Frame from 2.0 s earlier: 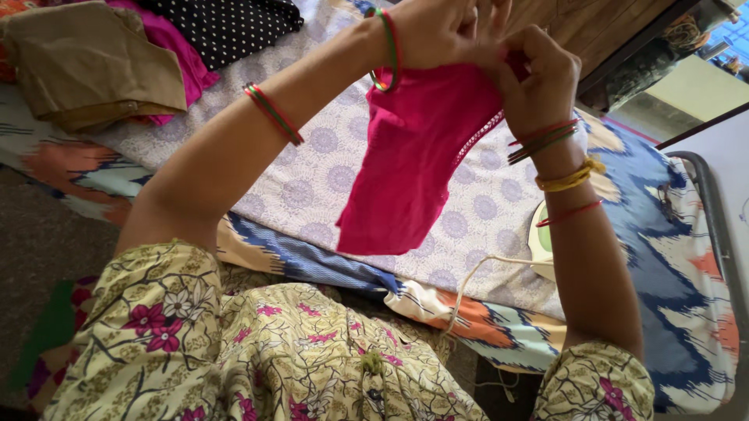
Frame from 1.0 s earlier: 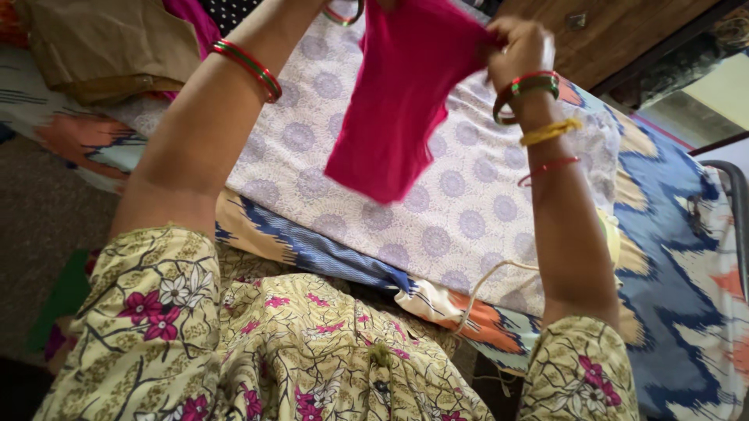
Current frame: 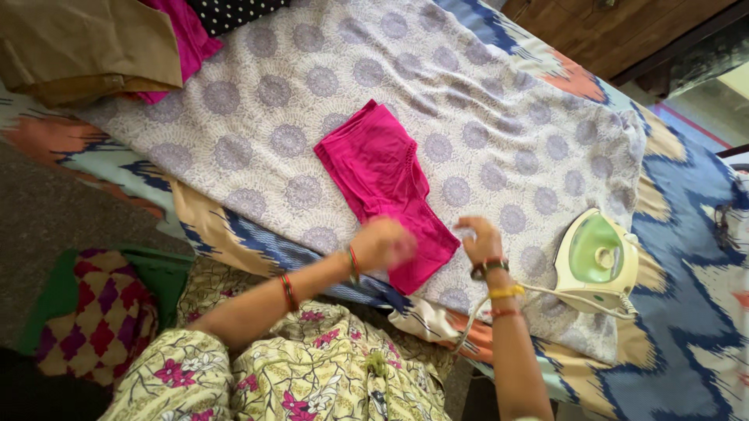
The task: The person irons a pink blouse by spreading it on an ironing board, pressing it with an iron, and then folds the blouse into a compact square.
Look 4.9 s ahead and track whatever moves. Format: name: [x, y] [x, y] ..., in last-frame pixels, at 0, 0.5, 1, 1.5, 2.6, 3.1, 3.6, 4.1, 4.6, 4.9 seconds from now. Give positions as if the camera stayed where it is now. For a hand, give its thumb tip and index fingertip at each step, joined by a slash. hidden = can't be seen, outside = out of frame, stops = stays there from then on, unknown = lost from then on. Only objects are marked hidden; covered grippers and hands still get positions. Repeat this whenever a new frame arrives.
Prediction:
pink blouse: [386, 193] [395, 191] [391, 180] [415, 174] [394, 202] [394, 202] [394, 202] [394, 202] [370, 183] [364, 200]
green and cream iron: [597, 257] [597, 257] [597, 257] [597, 257] [514, 254] [449, 270] [487, 310] [424, 215] [406, 230] [393, 171]
left hand: [409, 250]/[411, 248] [340, 156]/[328, 142] [320, 156]/[312, 149] [391, 131]/[387, 125] [445, 344]/[456, 299] [390, 274]/[393, 266] [408, 193]/[409, 192] [353, 138]/[354, 130] [339, 160]/[324, 158] [332, 153]/[321, 154]
right hand: [468, 236]/[457, 225] [418, 150]/[420, 140] [424, 151]/[420, 144] [396, 282]/[397, 247] [538, 257]/[555, 246] [467, 268]/[476, 247] [505, 311]/[524, 292] [435, 215]/[452, 197] [422, 236]/[432, 213] [409, 167]/[421, 151]

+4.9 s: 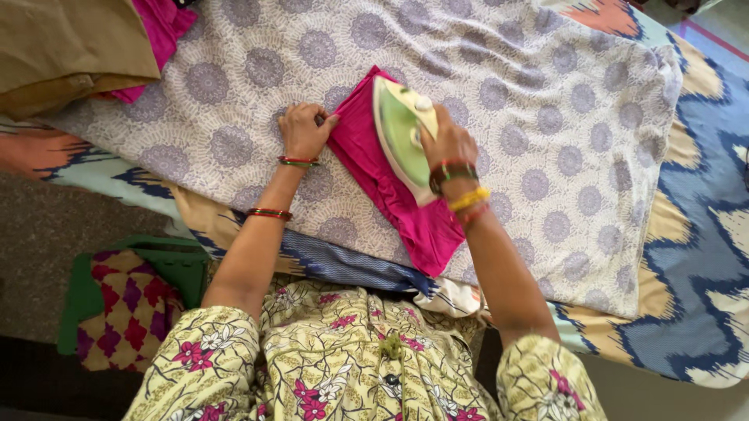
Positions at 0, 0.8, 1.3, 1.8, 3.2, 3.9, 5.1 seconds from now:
pink blouse: [380, 175] [379, 165] [386, 152] [393, 156] [389, 134] [381, 131] [359, 138]
green and cream iron: [406, 134] [418, 141] [434, 205] [454, 216] [574, 264] [489, 194] [391, 117]
left hand: [337, 119]/[325, 121] [332, 119]/[322, 122] [334, 119]/[325, 122] [332, 116]/[324, 120] [373, 137]/[374, 124] [361, 161]/[334, 129] [347, 159]/[332, 131]
right hand: [421, 127]/[434, 107] [431, 141]/[446, 118] [451, 208]/[460, 184] [472, 214]/[479, 193] [592, 266]/[613, 254] [509, 198]/[531, 175] [406, 104]/[414, 77]

